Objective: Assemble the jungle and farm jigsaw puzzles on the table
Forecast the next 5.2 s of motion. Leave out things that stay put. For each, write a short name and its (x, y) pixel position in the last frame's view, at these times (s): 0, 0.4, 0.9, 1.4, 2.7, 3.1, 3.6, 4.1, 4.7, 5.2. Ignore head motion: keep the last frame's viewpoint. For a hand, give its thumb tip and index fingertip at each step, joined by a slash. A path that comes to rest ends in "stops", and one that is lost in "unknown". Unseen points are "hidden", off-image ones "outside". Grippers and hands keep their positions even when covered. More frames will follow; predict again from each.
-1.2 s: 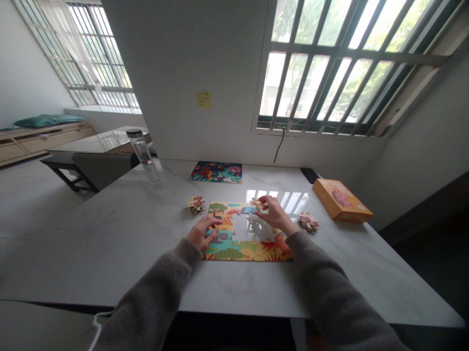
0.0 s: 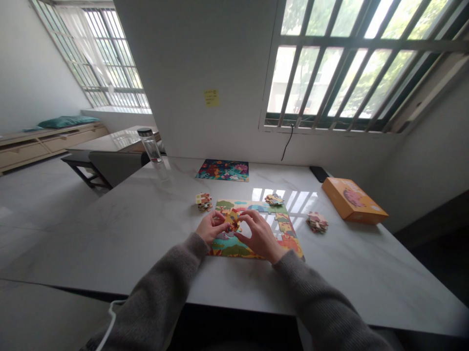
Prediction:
orange and yellow jigsaw piece: (232, 221) (241, 224) (247, 223) (250, 224) (243, 218) stops
yellow jigsaw piece with dark blue figure: (274, 198) (274, 198) (274, 198) (274, 198) (274, 198) (274, 198) (274, 198) (276, 200) (276, 200) (250, 212)
left hand: (231, 224)/(222, 220) (230, 231)/(230, 216) (230, 233)/(233, 221) (237, 214)/(242, 210) (235, 222)/(242, 220) (238, 224)/(244, 222) (238, 225)/(244, 222) (238, 224)/(244, 221) (238, 225)/(243, 222) (238, 210)/(237, 203)
right hand: (236, 232)/(236, 221) (247, 231)/(241, 219) (256, 229)/(250, 224) (260, 229)/(254, 225) (250, 222)/(243, 218) (253, 226)/(245, 220) (263, 212)/(259, 208) (274, 202)/(279, 200) (274, 201)/(278, 200) (253, 222)/(247, 213)

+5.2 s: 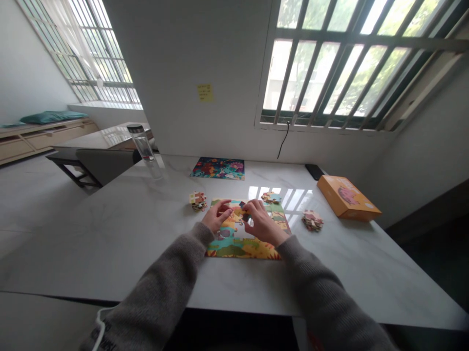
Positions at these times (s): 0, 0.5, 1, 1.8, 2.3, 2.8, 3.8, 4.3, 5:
yellow jigsaw piece with dark blue figure: (245, 212) (233, 218) (235, 218) (247, 224) (240, 229) (239, 229) (242, 227) stops
left hand: (232, 210)/(231, 202) (235, 215)/(236, 210) (234, 213)/(232, 207) (231, 219)/(235, 212) (226, 224)/(232, 225) (227, 226)/(233, 228) (235, 229)/(235, 225) stops
right hand: (248, 222)/(241, 212) (240, 230)/(234, 219) (241, 234)/(236, 227) (249, 230)/(247, 223) (247, 237)/(242, 231) (246, 236)/(240, 232) (255, 220)/(248, 216) (275, 201)/(272, 198) (276, 201)/(275, 196)

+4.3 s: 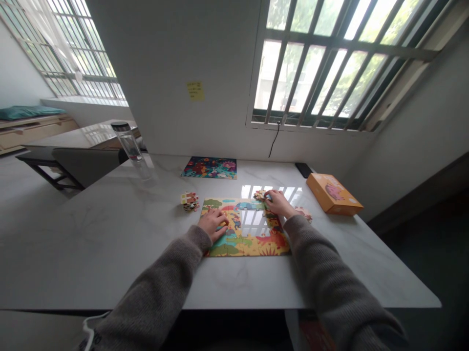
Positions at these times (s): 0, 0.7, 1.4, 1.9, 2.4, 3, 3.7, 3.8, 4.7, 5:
blue jigsaw piece with yellow edge: (265, 196) (268, 196) (238, 214) (230, 222) (234, 220) (254, 208) (236, 219) (234, 223) (235, 218) (239, 221)
left hand: (227, 227)/(227, 226) (226, 225)/(228, 223) (226, 213)/(225, 206) (229, 214)/(228, 211) (229, 217)/(230, 210) (228, 220)/(230, 212) (231, 215)/(232, 212) (232, 216)/(233, 215) (232, 216)/(231, 213) (230, 215)/(231, 211)
right hand: (267, 200)/(264, 197) (268, 199)/(267, 195) (240, 222)/(235, 206) (240, 222)/(234, 208) (240, 226)/(235, 214) (259, 214)/(257, 202) (242, 224)/(242, 205) (244, 220)/(244, 204) (242, 228)/(240, 214) (246, 229)/(243, 217)

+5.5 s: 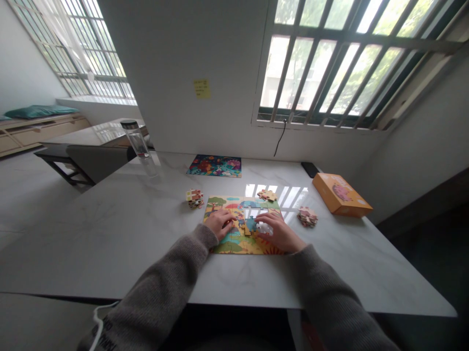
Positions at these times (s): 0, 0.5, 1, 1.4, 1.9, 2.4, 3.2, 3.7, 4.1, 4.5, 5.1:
blue jigsaw piece with yellow edge: (251, 224) (254, 218) (251, 213) stops
mustard yellow jigsaw piece: (267, 194) (267, 194) (267, 194) (267, 194) (267, 194) (267, 194) (270, 196) (264, 198) (247, 209) (248, 209) (246, 218)
left hand: (232, 221)/(236, 222) (233, 224)/(236, 222) (233, 224)/(237, 223) (234, 224)/(237, 223) (239, 223)/(245, 215) (245, 226)/(248, 216) (244, 226)/(247, 217) (242, 219)/(246, 210) (241, 208)/(240, 202) (243, 210)/(241, 201) (243, 210)/(241, 207)
right hand: (257, 233)/(254, 223) (260, 226)/(258, 215) (257, 221)/(252, 213) (255, 219)/(250, 213) (256, 219)/(250, 214) (257, 219)/(251, 213) (274, 201)/(270, 197) (268, 207)/(266, 196) (254, 218)/(248, 206) (253, 219)/(247, 203) (251, 216)/(245, 207)

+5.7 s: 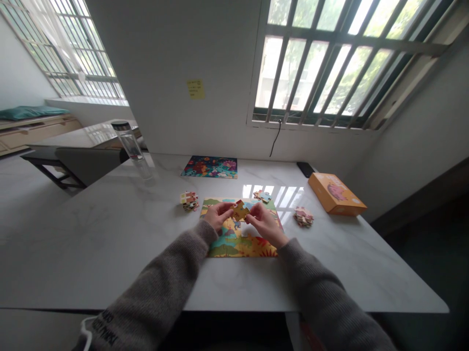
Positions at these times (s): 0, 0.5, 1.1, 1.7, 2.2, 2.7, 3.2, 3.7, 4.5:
mustard yellow jigsaw piece: (240, 211) (236, 219) (238, 218) (247, 227) stops
left hand: (237, 211)/(237, 206) (236, 211)/(233, 206) (238, 214)/(237, 208) (235, 213)/(238, 211) (234, 221)/(239, 221) (237, 224)/(239, 226) (234, 223)/(238, 222) (234, 230)/(240, 227) (241, 238)/(246, 231)
right hand: (246, 214)/(251, 214) (242, 222)/(239, 208) (250, 224)/(245, 208) (253, 232)/(250, 221) (254, 234)/(250, 230) (253, 233)/(248, 230) (254, 233)/(250, 229) (253, 234)/(249, 232) (256, 230)/(249, 228)

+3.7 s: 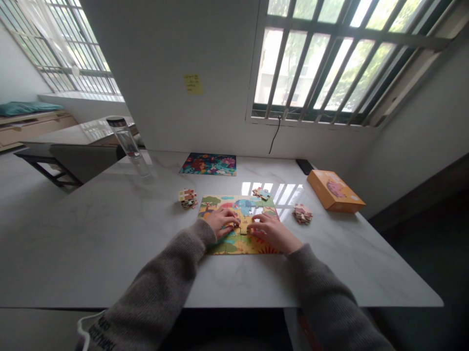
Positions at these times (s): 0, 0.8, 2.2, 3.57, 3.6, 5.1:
light blue jigsaw piece: (262, 192) (262, 192) (258, 193) (242, 208) (245, 206) (242, 211)
left hand: (233, 227)/(239, 225) (240, 235)/(246, 229) (229, 211)/(232, 202) (237, 210)/(229, 205) (236, 209)/(229, 203) (238, 222)/(239, 206)
right hand: (253, 232)/(248, 230) (255, 227)/(248, 226) (261, 204)/(263, 190) (249, 216)/(249, 201) (251, 214)/(251, 199) (253, 224)/(256, 198)

